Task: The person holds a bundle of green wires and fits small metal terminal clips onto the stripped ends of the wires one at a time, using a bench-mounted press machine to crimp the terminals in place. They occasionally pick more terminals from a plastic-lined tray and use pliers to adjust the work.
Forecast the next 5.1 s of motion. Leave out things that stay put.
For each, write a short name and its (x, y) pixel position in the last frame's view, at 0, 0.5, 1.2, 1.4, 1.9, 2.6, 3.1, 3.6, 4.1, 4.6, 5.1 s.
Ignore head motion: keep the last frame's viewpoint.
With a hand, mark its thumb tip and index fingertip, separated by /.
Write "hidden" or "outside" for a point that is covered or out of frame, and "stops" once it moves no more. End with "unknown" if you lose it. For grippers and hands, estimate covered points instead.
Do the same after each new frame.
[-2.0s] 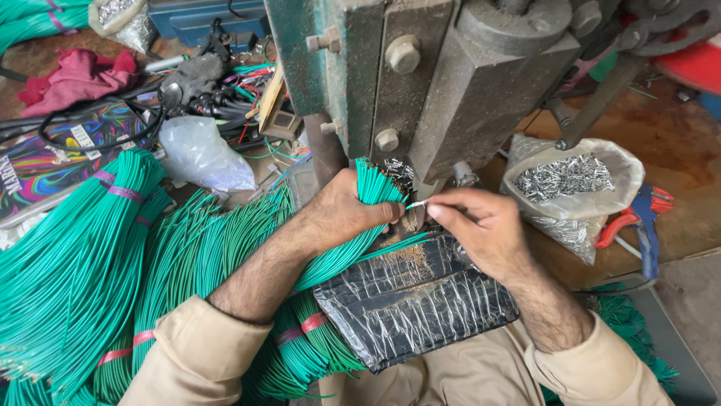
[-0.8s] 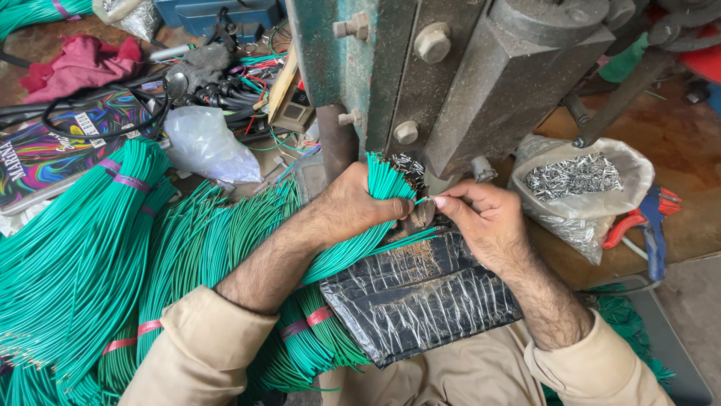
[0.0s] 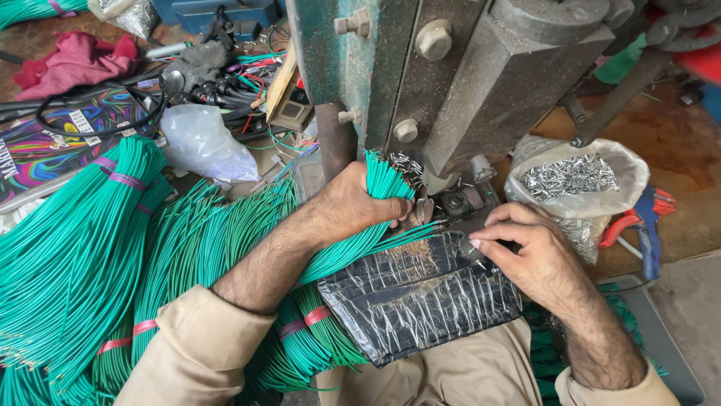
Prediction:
right hand: (481, 241)/(478, 231) (464, 198)/(458, 190) (438, 198)/(433, 197) (438, 199)/(435, 199) (443, 207)/(437, 201) (466, 203)/(457, 196) (438, 202)/(434, 200) (456, 222)/(450, 212) (468, 207)/(459, 199) (440, 203)/(438, 199) (477, 235)/(467, 225)

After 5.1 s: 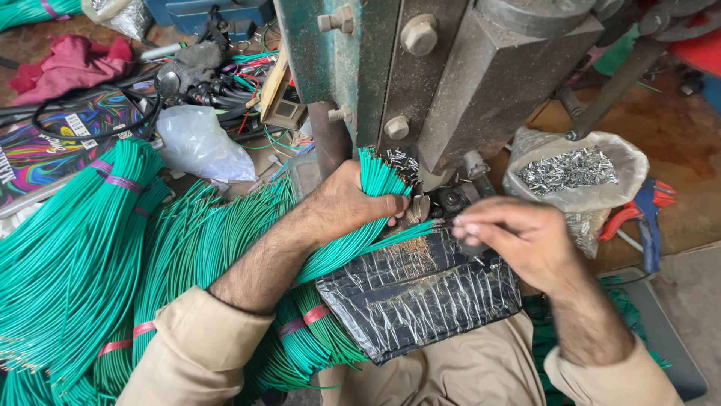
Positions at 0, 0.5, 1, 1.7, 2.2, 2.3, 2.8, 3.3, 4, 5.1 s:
handful of small metal terminals: hidden hidden hidden hidden hidden hidden hidden (540, 179) (479, 256) (474, 253)
right hand: (474, 230)/(464, 220) (472, 207)/(465, 199) (436, 197)/(433, 194) (486, 267)/(479, 252) (448, 198)/(444, 190) (442, 198)/(437, 191) (435, 199)/(432, 194) (536, 183)/(534, 169) (482, 253)/(476, 247) (444, 197)/(440, 192)

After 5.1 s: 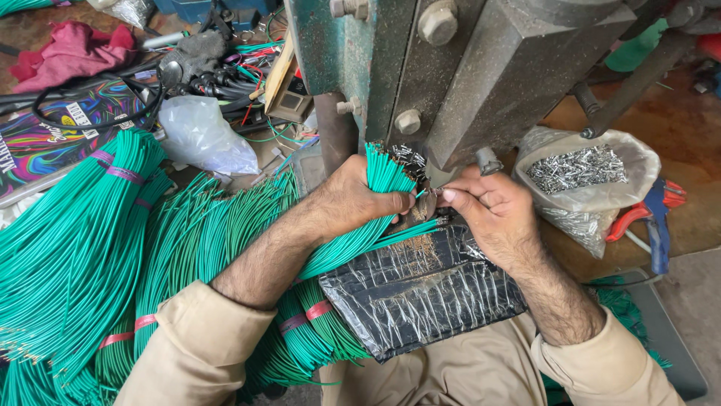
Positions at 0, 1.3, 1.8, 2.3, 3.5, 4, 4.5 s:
right hand: (449, 193)/(446, 188) (480, 243)/(479, 231) (469, 194)/(463, 187) (445, 195)/(442, 192) (480, 201)/(474, 194) (443, 195)/(440, 192) (446, 201)/(441, 190)

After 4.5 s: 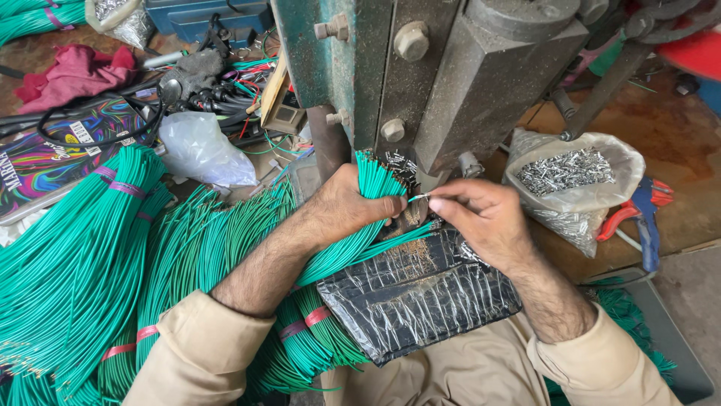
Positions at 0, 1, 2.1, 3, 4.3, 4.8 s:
right hand: (438, 206)/(433, 195) (440, 197)/(435, 194) (480, 245)/(473, 235) (438, 198)/(434, 196) (477, 252)/(468, 240) (466, 199)/(459, 190)

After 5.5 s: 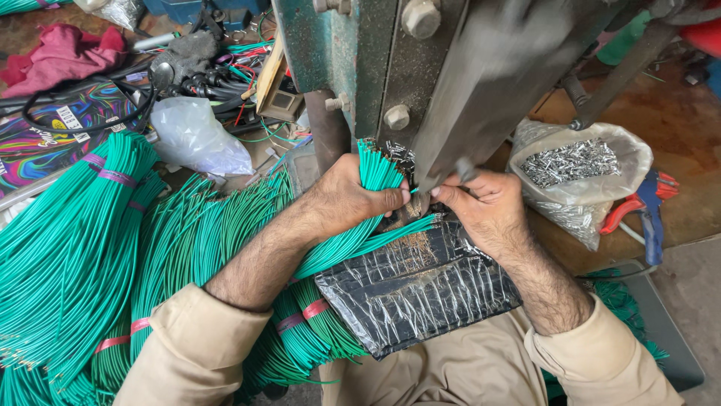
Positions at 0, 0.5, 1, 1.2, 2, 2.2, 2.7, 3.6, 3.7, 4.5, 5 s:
right hand: (438, 191)/(438, 187) (478, 219)/(474, 207) (455, 191)/(448, 182) (440, 189)/(435, 184) (436, 190)/(433, 187) (445, 206)/(438, 187) (475, 234)/(483, 230) (438, 190)/(438, 187) (436, 190)/(437, 186) (483, 212)/(480, 203) (439, 188)/(436, 183)

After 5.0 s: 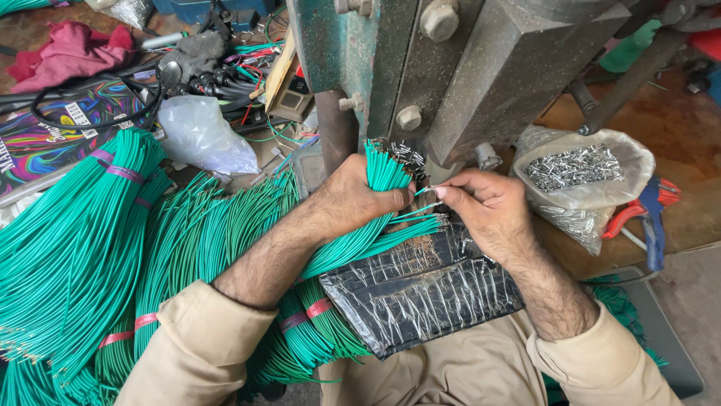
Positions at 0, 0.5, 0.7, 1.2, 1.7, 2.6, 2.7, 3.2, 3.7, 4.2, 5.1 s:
right hand: (443, 191)/(440, 186) (442, 195)/(437, 188) (469, 213)/(461, 203) (470, 194)/(464, 186) (442, 192)/(444, 189) (489, 216)/(482, 211) (476, 198)/(466, 189) (441, 194)/(439, 188) (449, 204)/(444, 189) (469, 226)/(464, 219) (443, 192)/(442, 189)

